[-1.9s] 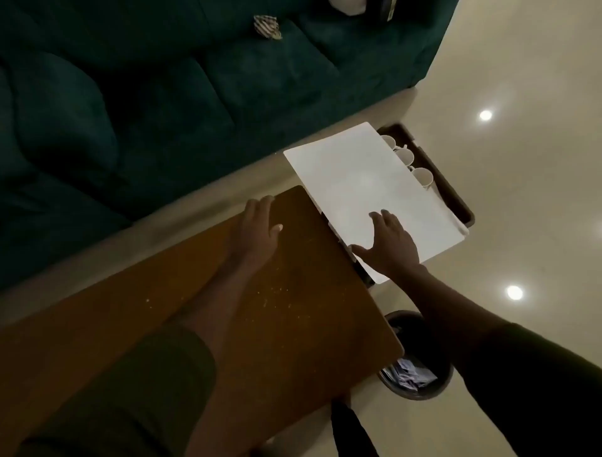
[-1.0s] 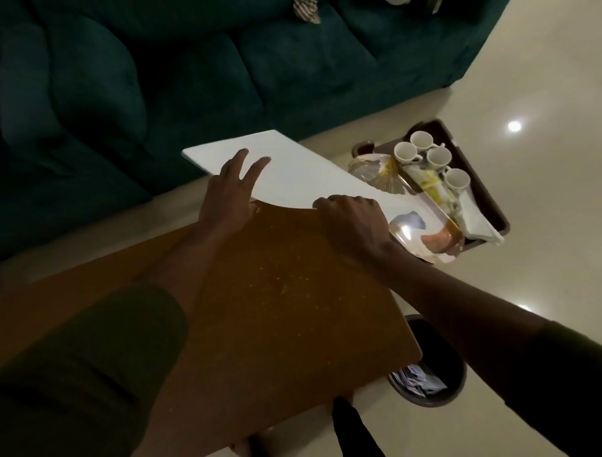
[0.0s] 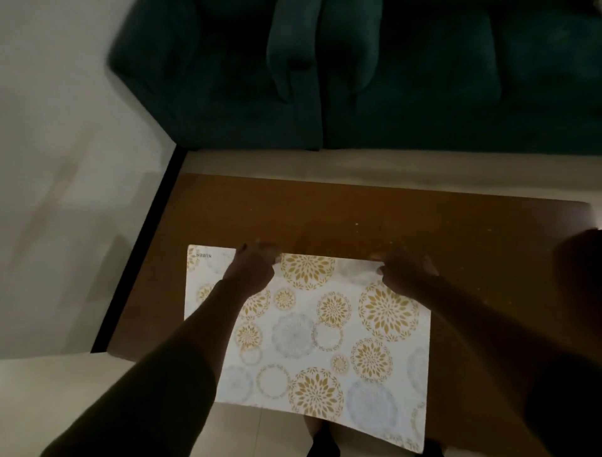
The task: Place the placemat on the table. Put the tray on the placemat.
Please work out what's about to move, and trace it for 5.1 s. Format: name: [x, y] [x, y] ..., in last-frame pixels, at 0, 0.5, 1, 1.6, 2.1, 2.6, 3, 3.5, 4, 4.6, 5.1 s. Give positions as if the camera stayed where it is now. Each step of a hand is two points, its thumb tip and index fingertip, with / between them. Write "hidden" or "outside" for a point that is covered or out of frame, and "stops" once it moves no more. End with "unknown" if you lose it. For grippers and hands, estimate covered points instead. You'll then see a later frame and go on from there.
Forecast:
white floral placemat: [309, 335] [312, 298] [310, 295] [310, 286] [314, 280] stops
leaf-patterned serving tray: outside outside outside outside outside outside outside outside [482, 248] [262, 274] [196, 275]
left hand: [264, 258]/[279, 263] [298, 281]/[293, 243] [306, 304]/[292, 255] [309, 294]/[295, 247] [424, 267]/[416, 224] outside outside outside [436, 233]/[431, 227] [229, 279]/[231, 256] [160, 285]/[162, 270]
right hand: [380, 269]/[367, 254] [369, 244]/[358, 231] [338, 303]/[348, 271] [345, 286]/[353, 257] [501, 280]/[506, 253] outside outside outside [548, 247]/[542, 247] [302, 271]/[306, 273] [228, 274]/[235, 278]

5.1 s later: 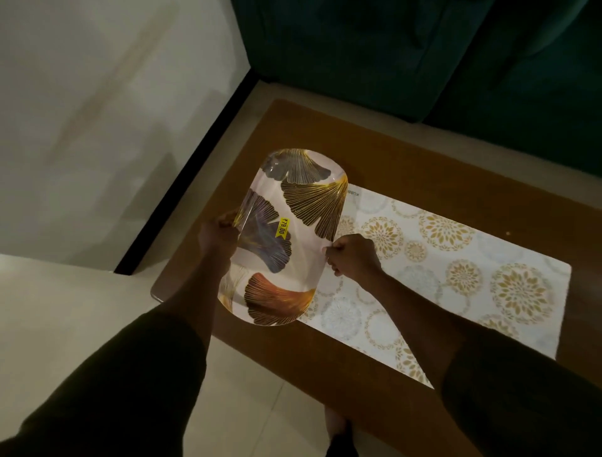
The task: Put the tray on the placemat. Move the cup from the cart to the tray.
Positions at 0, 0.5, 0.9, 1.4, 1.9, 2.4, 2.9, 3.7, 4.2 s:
left hand: [234, 233]/[238, 215] [227, 222]/[234, 205] [228, 223]/[236, 205] [234, 226]/[235, 212] [296, 218]/[290, 197] [493, 245]/[487, 222] outside outside outside
right hand: [326, 247]/[330, 255] [311, 238]/[318, 248] [315, 241]/[320, 251] [313, 243]/[320, 257] [363, 227]/[373, 212] [580, 280]/[595, 258] outside outside outside

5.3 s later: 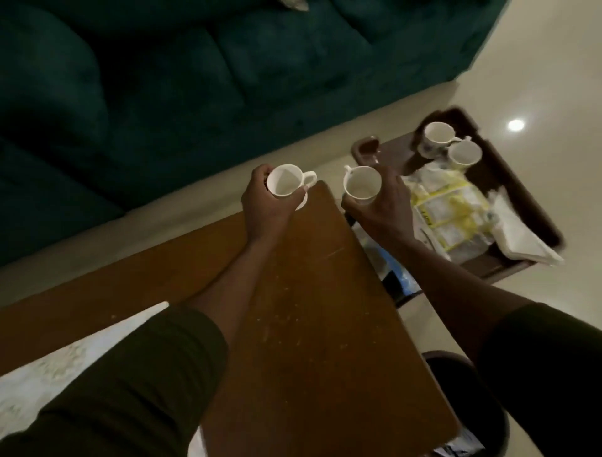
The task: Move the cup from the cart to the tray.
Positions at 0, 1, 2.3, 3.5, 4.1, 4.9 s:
white cup: [286, 183] outside outside hidden hidden hidden
white cup: [362, 185] outside outside hidden hidden hidden
left hand: [309, 186]/[276, 167] outside outside [199, 241]/[180, 237] [413, 162]/[398, 137] [454, 141]/[437, 117]
right hand: [342, 198]/[367, 168] outside outside [249, 224]/[259, 207] [458, 158]/[484, 147] [455, 148]/[476, 139]

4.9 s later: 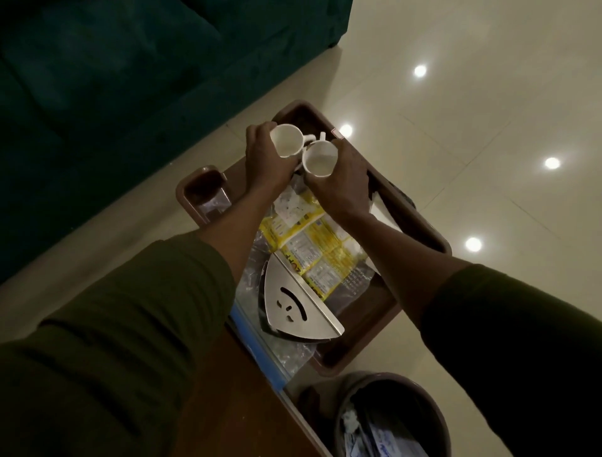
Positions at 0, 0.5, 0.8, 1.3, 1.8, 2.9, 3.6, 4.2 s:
white cup: [286, 141] [105, 216] outside outside outside outside outside outside
white cup: [321, 159] [160, 199] outside outside outside outside outside outside
left hand: [303, 153]/[276, 124] [138, 213]/[80, 209] outside outside outside outside outside outside
right hand: [301, 167]/[326, 147] [168, 208]/[200, 166] outside outside outside outside outside outside

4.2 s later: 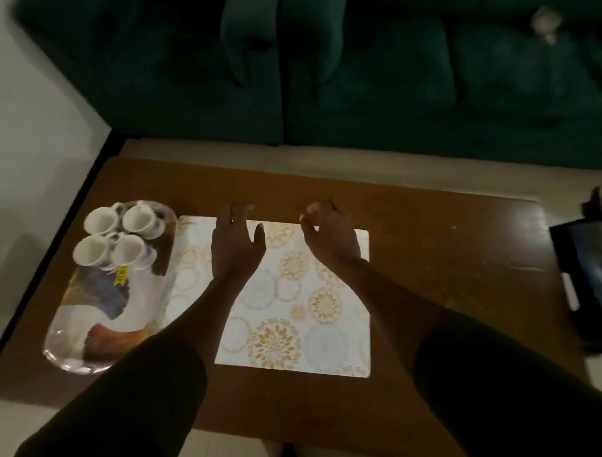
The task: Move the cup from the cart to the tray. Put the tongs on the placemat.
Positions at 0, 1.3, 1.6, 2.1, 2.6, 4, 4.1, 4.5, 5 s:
metal napkin holder: hidden outside outside [598, 264] [360, 248] [175, 272] [175, 273] [162, 289] [162, 289]
left hand: [261, 226]/[252, 208] outside outside outside/[586, 250] [366, 246]/[353, 233] [162, 274]/[152, 259] [163, 273]/[148, 257] [216, 246]/[200, 226] [415, 238]/[398, 215]
right hand: [307, 214]/[309, 212] outside outside outside [362, 262]/[368, 229] [201, 295]/[201, 254] [206, 295]/[205, 254] [253, 268]/[261, 236] [454, 256]/[460, 224]

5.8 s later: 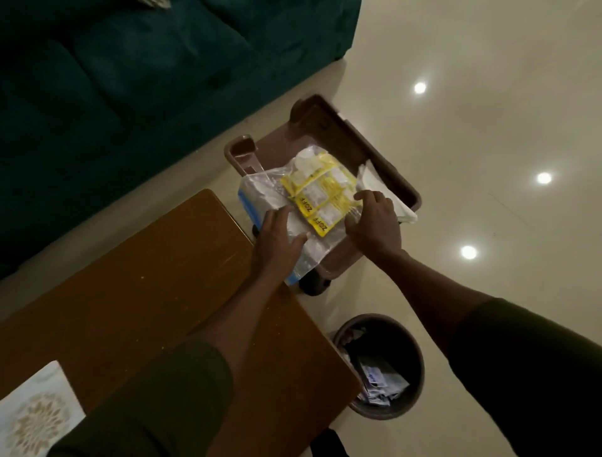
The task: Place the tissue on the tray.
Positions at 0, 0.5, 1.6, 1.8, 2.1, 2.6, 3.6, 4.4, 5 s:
folded white tissues: [384, 193] [372, 191] [298, 194] [242, 212] [162, 265] outside outside outside outside
left hand: [308, 233]/[293, 208] [340, 222]/[332, 206] [281, 177]/[290, 182] [230, 202]/[231, 201] [91, 249]/[106, 249] outside outside outside outside
right hand: [350, 217]/[357, 197] [374, 218]/[381, 202] [308, 180]/[302, 180] [236, 221]/[243, 205] [123, 284]/[142, 267] outside outside outside outside

